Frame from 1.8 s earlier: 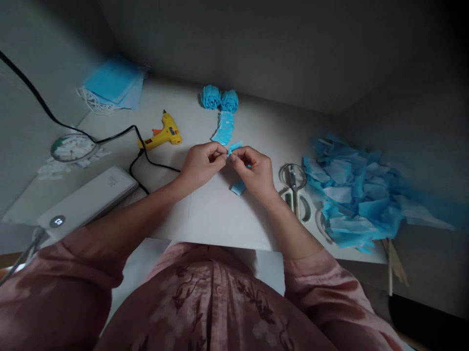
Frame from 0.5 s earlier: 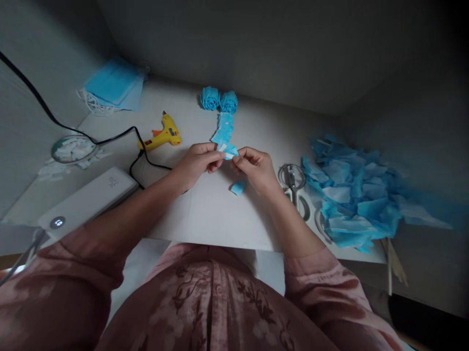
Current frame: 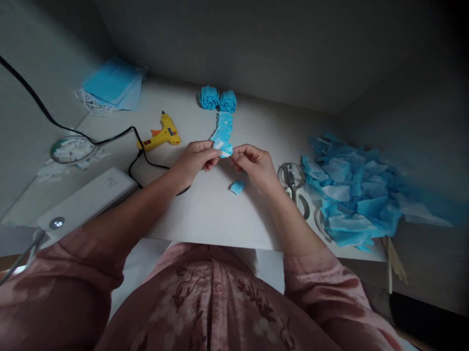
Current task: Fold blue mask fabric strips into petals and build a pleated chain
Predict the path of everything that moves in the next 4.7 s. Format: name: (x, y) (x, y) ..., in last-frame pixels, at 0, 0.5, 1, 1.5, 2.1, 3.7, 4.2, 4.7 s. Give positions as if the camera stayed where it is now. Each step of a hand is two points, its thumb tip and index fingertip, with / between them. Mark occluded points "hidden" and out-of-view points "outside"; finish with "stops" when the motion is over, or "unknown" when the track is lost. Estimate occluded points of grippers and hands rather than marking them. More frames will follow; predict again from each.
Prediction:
folded blue fabric petal: (224, 149) (225, 148) (230, 146) (233, 149) (234, 150) (227, 141) (224, 146) (224, 162)
left hand: (223, 154)/(215, 161) (223, 153)/(214, 160) (220, 146)/(216, 151) (225, 157)/(227, 155) (222, 157)/(227, 157) (115, 158)/(119, 158) (219, 144)/(216, 150) (219, 158)/(216, 162)

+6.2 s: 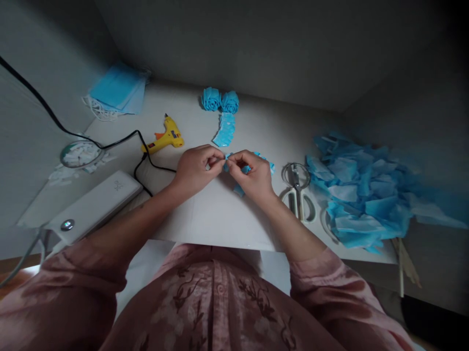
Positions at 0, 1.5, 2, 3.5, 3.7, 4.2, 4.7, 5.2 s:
left hand: (219, 162)/(222, 165) (217, 163)/(222, 165) (216, 149)/(220, 152) (222, 157)/(220, 162) (222, 159)/(221, 163) (222, 161)/(222, 163) (223, 160)/(223, 163) (221, 156)/(218, 161)

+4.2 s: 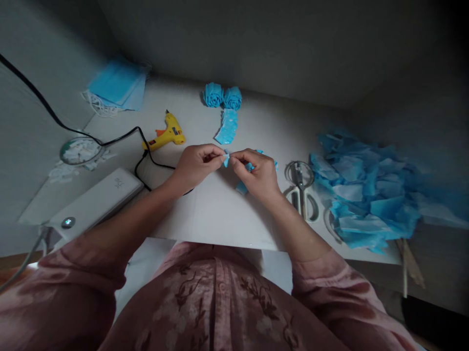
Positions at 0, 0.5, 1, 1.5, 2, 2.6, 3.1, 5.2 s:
left hand: (225, 158)/(225, 161) (226, 158)/(226, 161) (224, 154)/(221, 159) (224, 161)/(222, 164) (224, 160)/(222, 162) (221, 154)/(221, 158) (221, 157)/(221, 160) (162, 185)/(170, 186)
right hand: (232, 159)/(227, 163) (233, 158)/(227, 162) (238, 154)/(231, 156) (237, 152)/(234, 160) (235, 158)/(238, 164) (238, 154)/(237, 161) (239, 154)/(234, 163) (246, 146)/(244, 136)

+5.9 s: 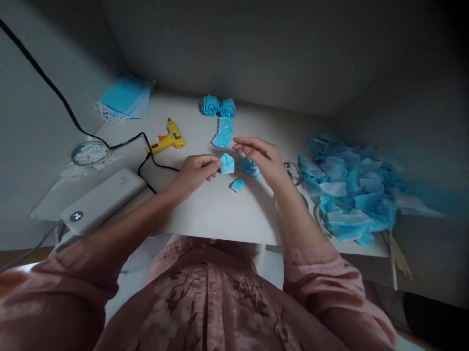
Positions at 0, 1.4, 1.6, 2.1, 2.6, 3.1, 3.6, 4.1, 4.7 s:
folded blue fabric petal: (227, 164) (224, 173) (226, 169) (228, 156) (233, 148) stops
left hand: (222, 163)/(221, 170) (217, 142)/(216, 144) (219, 136)/(218, 138) (219, 136)/(215, 140) (221, 139)/(217, 143) (220, 138)/(214, 143) (224, 138)/(217, 144) stops
right hand: (239, 148)/(232, 143) (228, 164)/(230, 168) (231, 160)/(233, 164) (237, 147)/(237, 152) (243, 141)/(243, 147) (245, 141)/(243, 146) (244, 141)/(242, 147) (243, 142)/(241, 143) (245, 144)/(243, 143)

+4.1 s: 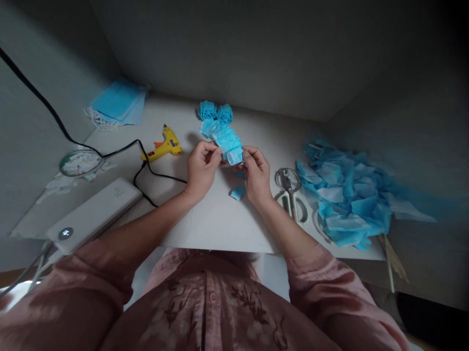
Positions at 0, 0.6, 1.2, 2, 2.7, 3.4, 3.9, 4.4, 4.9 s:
pleated blue petal chain: (224, 137) (224, 140) (226, 146) (231, 153) (223, 133) (215, 146) stops
left hand: (223, 147)/(215, 153) (222, 148)/(215, 154) (223, 146)/(216, 153) (224, 159)/(224, 141) (216, 145)/(222, 133) (212, 154)/(213, 157) (192, 131)/(193, 134) (207, 122)/(208, 125) (229, 124)/(226, 111)
right hand: (243, 150)/(240, 151) (246, 153)/(243, 151) (245, 155)/(235, 154) (233, 157)/(239, 141) (272, 134)/(270, 122) (291, 143)/(291, 133) (297, 156)/(292, 149) (298, 166)/(290, 163) (296, 181)/(279, 173)

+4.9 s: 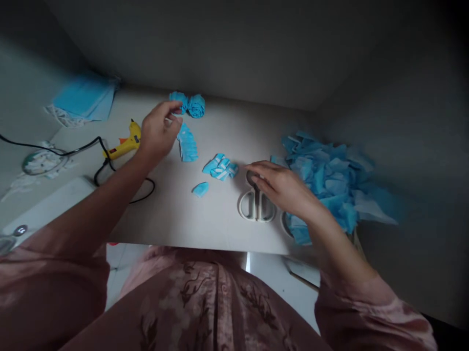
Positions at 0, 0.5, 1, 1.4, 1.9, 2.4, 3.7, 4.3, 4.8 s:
folded blue fabric petal: (200, 188) (199, 190) (190, 181) (187, 160) (190, 162) (188, 167) stops
left hand: (185, 117)/(184, 104) (184, 161)/(197, 157) (183, 168)/(192, 169) (182, 154)/(181, 160) (179, 152)/(185, 160) (182, 165)/(180, 170) (186, 166)/(184, 169) (178, 155)/(178, 160) (186, 165)/(187, 168)
right hand: (255, 176)/(241, 169) (209, 196)/(204, 189) (194, 182)/(197, 183) (192, 152)/(194, 148) (185, 163)/(197, 167) (193, 160)/(193, 166) (188, 163)/(194, 168) stops

